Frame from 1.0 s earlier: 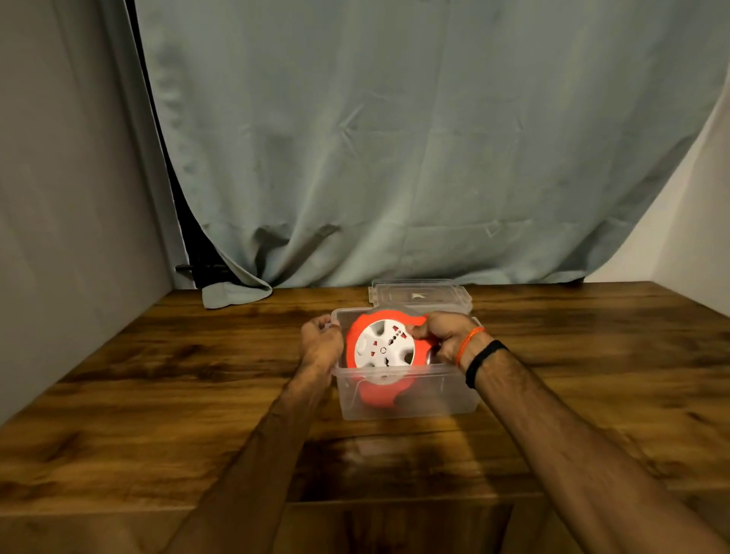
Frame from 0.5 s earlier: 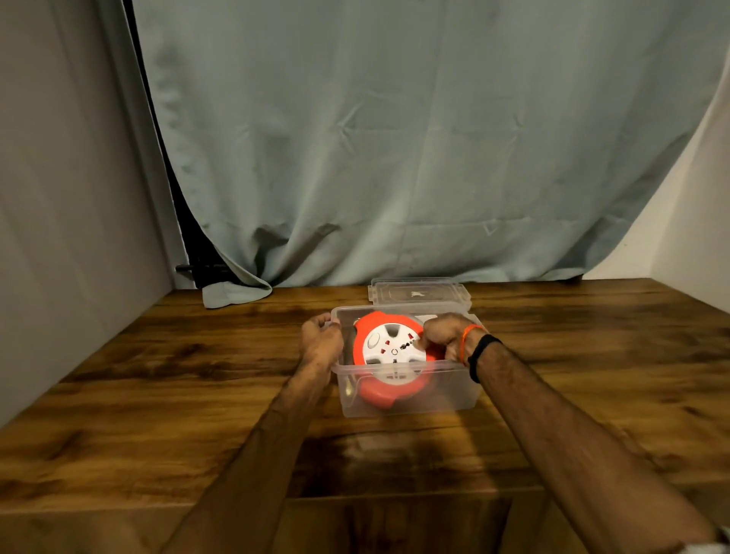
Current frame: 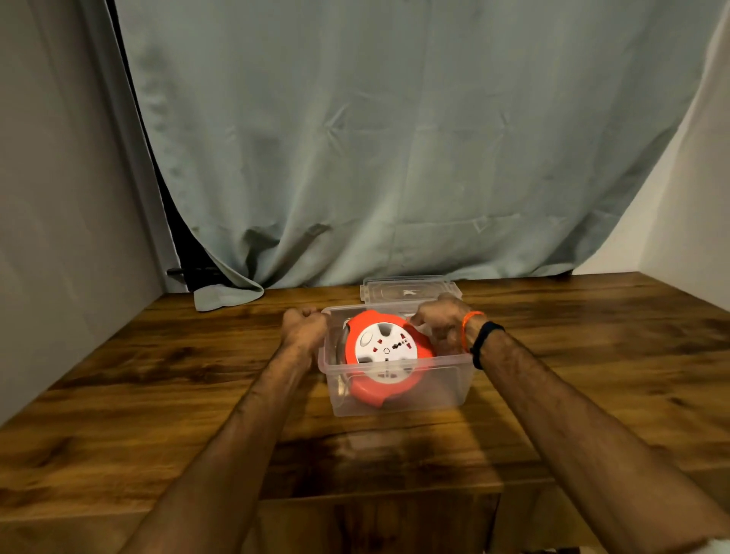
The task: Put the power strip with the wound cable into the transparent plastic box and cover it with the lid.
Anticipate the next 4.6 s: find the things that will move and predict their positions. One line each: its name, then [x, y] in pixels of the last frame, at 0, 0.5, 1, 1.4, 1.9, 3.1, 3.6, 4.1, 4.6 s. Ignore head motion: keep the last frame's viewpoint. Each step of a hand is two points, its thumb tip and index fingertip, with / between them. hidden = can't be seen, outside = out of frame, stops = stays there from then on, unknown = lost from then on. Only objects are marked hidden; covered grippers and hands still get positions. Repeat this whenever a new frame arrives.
transparent plastic lid: [411, 291] [411, 291] [411, 289] [411, 286] [387, 263] [395, 320] [396, 328] stops
left hand: [325, 318]/[318, 311] [363, 262]/[348, 265] [368, 280]/[369, 279] [378, 278]/[376, 280] [325, 270]/[311, 261] [327, 325]/[321, 319] [328, 337]/[323, 328] [327, 317]/[332, 319] [332, 322]/[326, 332]
right hand: [410, 322]/[414, 320] [452, 273]/[451, 273] [453, 285]/[455, 282] [453, 282]/[456, 277] [449, 267]/[447, 265] [454, 307]/[456, 298] [459, 316]/[458, 312] [446, 309]/[439, 308] [443, 319]/[443, 326]

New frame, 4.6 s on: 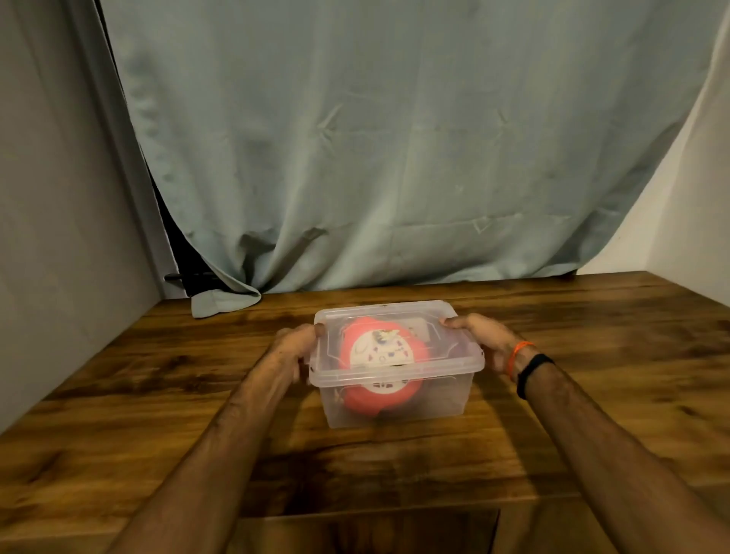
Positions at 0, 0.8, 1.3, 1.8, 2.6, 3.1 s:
round red and white power strip reel: [381, 364] [381, 364] [381, 364] [381, 364] [381, 354] [360, 295]
transparent plastic lid: [390, 337] [391, 338] [390, 338] [389, 338] [387, 329] [364, 276]
transparent plastic box with red latches: [394, 371] [394, 371] [394, 371] [394, 371] [388, 359] [366, 305]
left hand: [326, 330]/[320, 340] [326, 333]/[304, 328] [319, 323]/[306, 324] [324, 326]/[315, 325] [390, 358]/[382, 324] [361, 295]/[358, 275]
right hand: [440, 326]/[440, 332] [443, 321]/[454, 324] [452, 316]/[460, 320] [450, 316]/[461, 319] [399, 364]/[393, 325] [370, 296]/[369, 274]

